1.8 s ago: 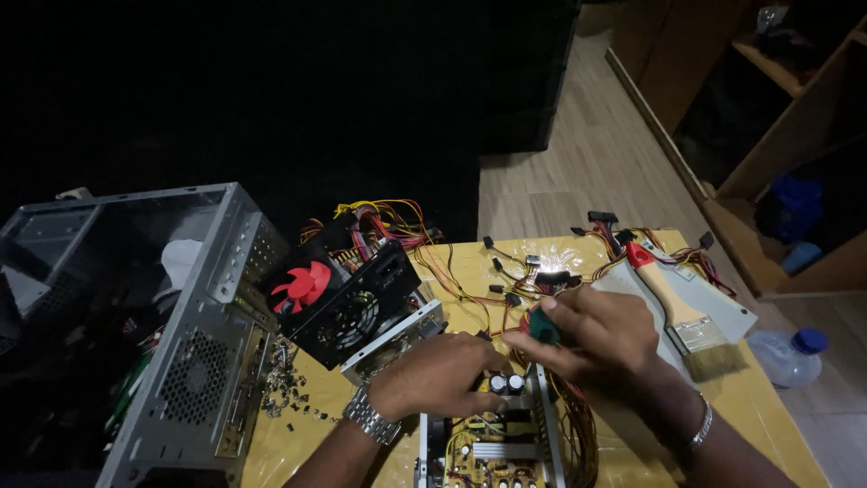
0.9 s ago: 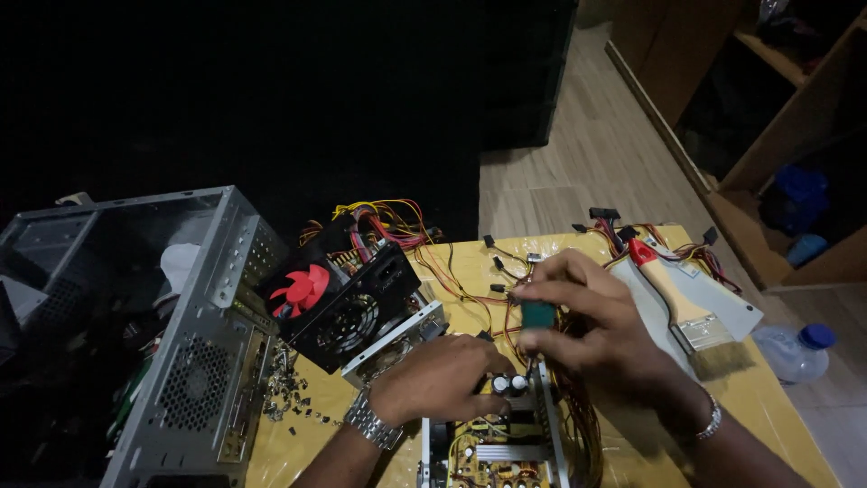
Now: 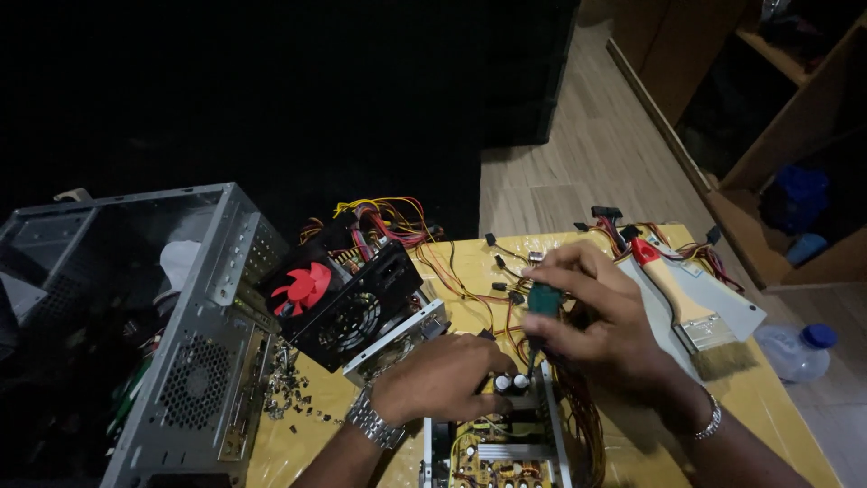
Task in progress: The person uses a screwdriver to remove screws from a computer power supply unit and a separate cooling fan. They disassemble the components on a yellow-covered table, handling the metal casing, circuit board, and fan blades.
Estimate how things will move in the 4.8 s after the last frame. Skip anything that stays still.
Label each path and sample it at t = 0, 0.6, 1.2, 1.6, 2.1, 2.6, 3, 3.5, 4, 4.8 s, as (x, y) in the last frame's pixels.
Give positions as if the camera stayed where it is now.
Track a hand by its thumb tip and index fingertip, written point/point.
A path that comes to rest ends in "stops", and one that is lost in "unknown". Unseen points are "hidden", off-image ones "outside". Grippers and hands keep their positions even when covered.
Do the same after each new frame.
green-handled screwdriver: (539, 321) (535, 318) (539, 317) (541, 318) (532, 316) (537, 318) (538, 319) (569, 298) (577, 289) hidden
left hand: (506, 407)/(511, 375) (505, 406)/(512, 376) (509, 406)/(513, 374) (509, 408)/(513, 375) (510, 407)/(509, 379) (511, 407)/(514, 374) (509, 408)/(514, 375) (513, 403)/(513, 369) (519, 369)/(511, 373) (318, 443)/(312, 428)
right hand: (539, 309)/(528, 264) (538, 307)/(528, 255) (530, 314)/(525, 263) (548, 305)/(529, 257) (538, 307)/(523, 261) (530, 322)/(525, 267) (546, 308)/(523, 259) (574, 283)/(585, 226) (610, 267)/(629, 219) unknown

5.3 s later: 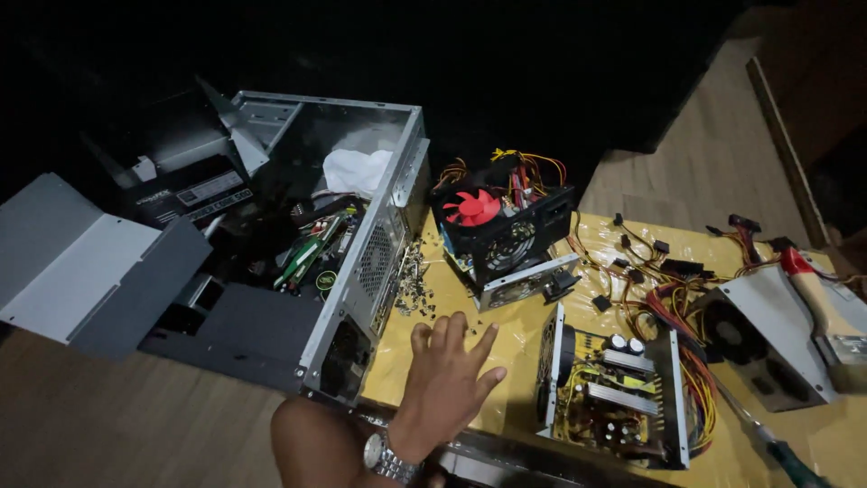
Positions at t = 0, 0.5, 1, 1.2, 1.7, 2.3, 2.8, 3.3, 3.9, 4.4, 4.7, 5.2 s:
green-handled screwdriver: hidden hidden (746, 440) (746, 440) (747, 405) (753, 415) (777, 464) (796, 448) outside outside outside outside
open gray power supply with white grille and red fan: (612, 392) (612, 392) (612, 392) (612, 392) (611, 386) (614, 393) (627, 423) (628, 436) (608, 390) (617, 383) stops
left hand: (503, 370)/(493, 327) (482, 354)/(447, 300) (481, 367)/(447, 312) (478, 364)/(434, 308) (579, 443)/(550, 358) (545, 396)/(596, 355) outside/(593, 422) outside/(617, 477) (652, 376)/(616, 338) (657, 381)/(687, 340) (664, 382)/(682, 339) (659, 381)/(678, 341)

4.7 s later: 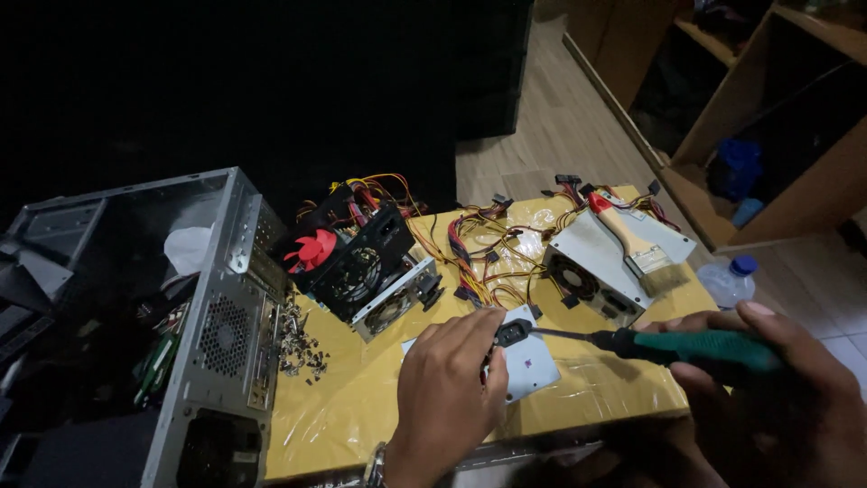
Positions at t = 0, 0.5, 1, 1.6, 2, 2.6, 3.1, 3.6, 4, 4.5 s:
green-handled screwdriver: (648, 344) (631, 333) (577, 291) (553, 222) (564, 222) (560, 214) (552, 217) (561, 214) (565, 217) (558, 215)
open gray power supply with white grille and red fan: (482, 363) (483, 363) (483, 347) (470, 343) (468, 341) stops
black AC power socket: (513, 332) (513, 333) (511, 322) (510, 309) (505, 301) (505, 302) (503, 300) (497, 301) stops
left hand: (499, 352)/(503, 308) (497, 352)/(502, 310) (521, 347)/(509, 306) (514, 328)/(510, 290) (517, 313)/(509, 285) (517, 312)/(507, 284) (517, 314)/(507, 279) (512, 313)/(510, 288) stops
right hand: (677, 386)/(751, 306) (648, 353)/(708, 273) (578, 322)/(570, 223) (539, 211)/(533, 142) (581, 205)/(537, 179) (553, 200)/(546, 147) (547, 206)/(540, 149) (559, 198)/(548, 142) (548, 219)/(549, 155) (528, 223)/(543, 146)

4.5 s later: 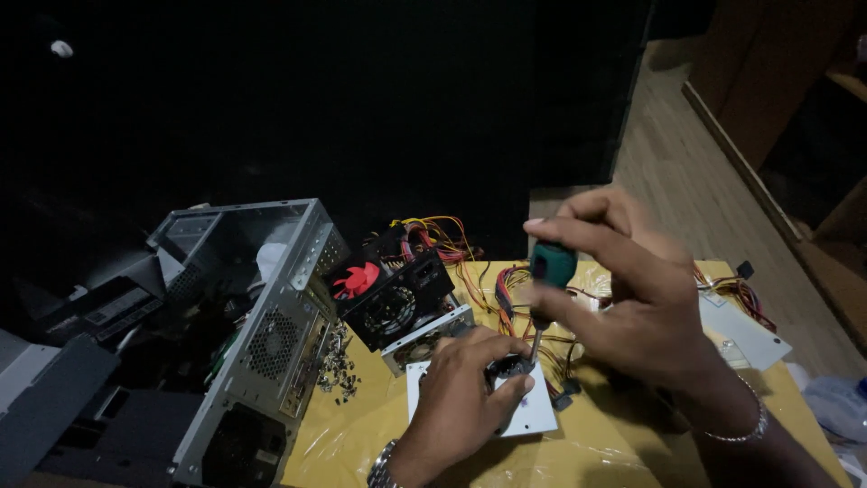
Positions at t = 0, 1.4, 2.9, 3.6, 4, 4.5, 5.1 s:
green-handled screwdriver: (545, 297) (555, 298) (581, 299) (536, 338) (524, 349) (528, 352) (602, 296)
left hand: (528, 380)/(529, 358) (526, 381)/(528, 359) (534, 372)/(534, 363) (426, 345)/(427, 338) (341, 420)/(345, 412) (392, 402)/(380, 365) (496, 400)/(490, 355)
right hand: (515, 299)/(535, 226) (572, 265)/(541, 212) (602, 272)/(593, 193) (503, 382)/(488, 356) (506, 385)/(499, 364) (508, 386)/(500, 360) (602, 286)/(600, 208)

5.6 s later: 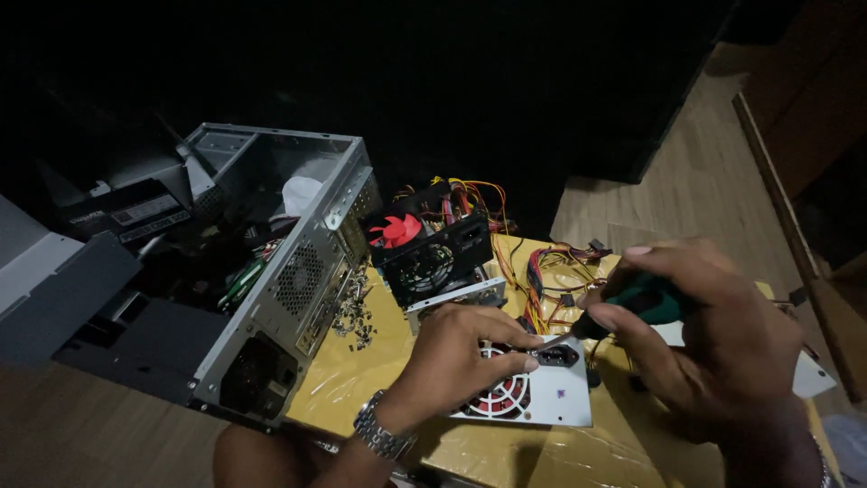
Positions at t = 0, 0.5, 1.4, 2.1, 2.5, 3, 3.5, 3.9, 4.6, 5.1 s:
green-handled screwdriver: (610, 316) (612, 323) (598, 328) (607, 317) (615, 314) (611, 304) (619, 302) (625, 305) (639, 312) hidden
right hand: (599, 312)/(641, 258) (578, 334)/(641, 256) (636, 335)/(625, 266) (652, 318)/(631, 241) (653, 319)/(643, 233) (663, 289)/(646, 220) (630, 294)/(647, 224) (646, 301)/(650, 227) (615, 290)/(665, 212) (647, 353)/(627, 297)

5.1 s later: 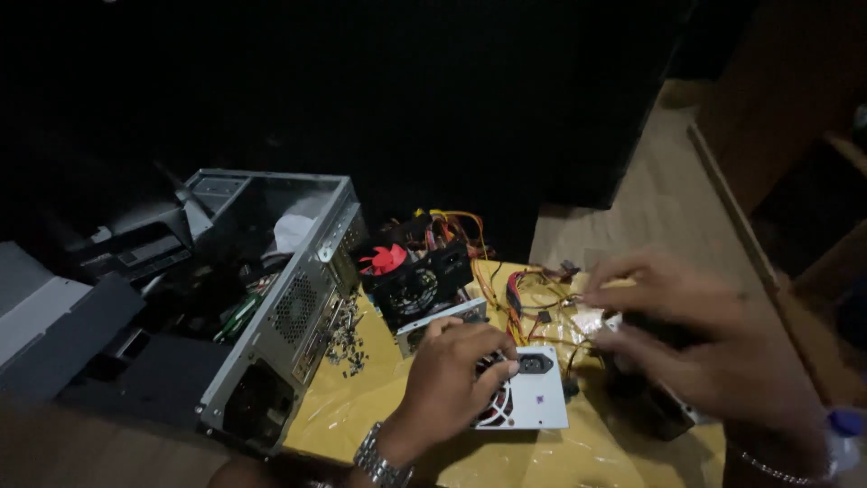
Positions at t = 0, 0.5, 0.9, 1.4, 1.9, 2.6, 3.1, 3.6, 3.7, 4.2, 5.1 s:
green-handled screwdriver: hidden hidden hidden hidden hidden (659, 462) (638, 377) (623, 393) (676, 436) (652, 448) (610, 462)
open gray power supply with white grille and red fan: (500, 386) (493, 404) (493, 418) (497, 422) (488, 422) (489, 436) (485, 438) (480, 402) (478, 401) (475, 390) (474, 381)
black AC power socket: (534, 363) (530, 384) (531, 394) (538, 404) (536, 406) (628, 446) (596, 351) (573, 383) stops
left hand: (519, 366)/(514, 359) (514, 387)/(516, 375) (525, 404)/(515, 383) (384, 374)/(385, 363) (372, 377)/(370, 361) (479, 467)/(458, 414) (475, 470)/(450, 420) (464, 418)/(437, 356) (459, 406)/(442, 355) (449, 379)/(428, 333) (490, 430)/(461, 340)
right hand: (599, 344)/(579, 299) (539, 401)/(535, 369) (542, 416)/(537, 382) (547, 426)/(542, 388) (539, 421)/(540, 390) (645, 461)/(650, 433) (603, 361)/(608, 353) (598, 374)/(601, 359) (657, 392)/(653, 376) (655, 439)/(685, 407) (612, 477)/(682, 439)

